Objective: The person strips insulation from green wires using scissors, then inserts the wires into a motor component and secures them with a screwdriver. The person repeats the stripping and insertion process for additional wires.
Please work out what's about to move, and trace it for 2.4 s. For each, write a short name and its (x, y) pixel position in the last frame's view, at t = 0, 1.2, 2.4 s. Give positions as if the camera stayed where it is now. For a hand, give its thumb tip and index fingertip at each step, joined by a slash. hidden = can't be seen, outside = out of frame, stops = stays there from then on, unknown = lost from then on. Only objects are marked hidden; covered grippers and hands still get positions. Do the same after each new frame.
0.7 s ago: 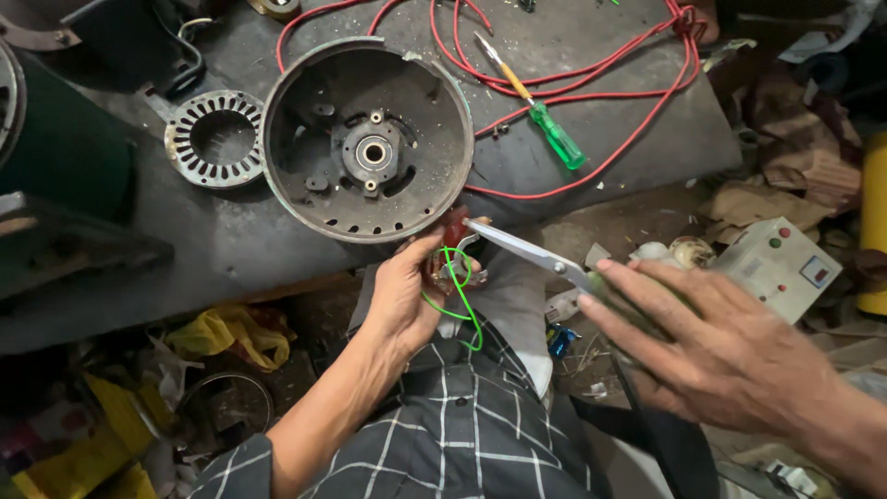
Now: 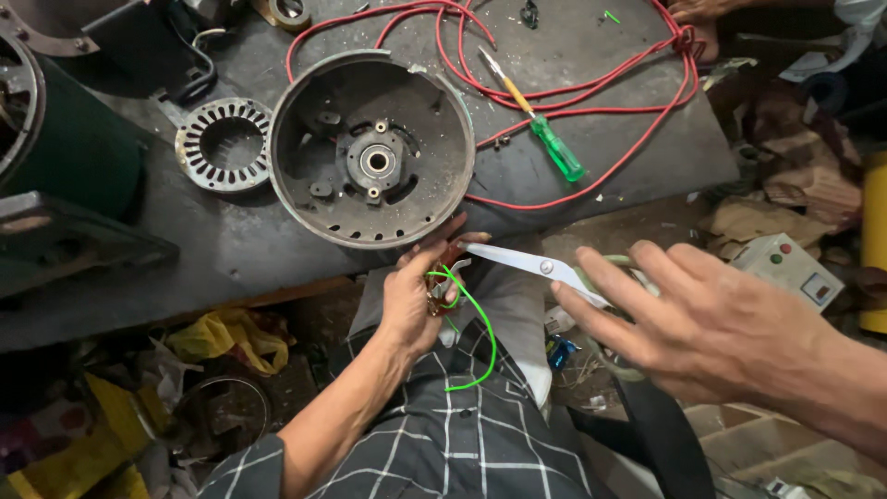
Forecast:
green-handled scissors: (571, 277) (570, 296) (570, 295)
left hand: (438, 239)/(463, 219) (442, 245)/(452, 240) (444, 255)/(458, 246)
right hand: (638, 324)/(561, 272) (610, 333)/(568, 281) (638, 334)/(575, 280)

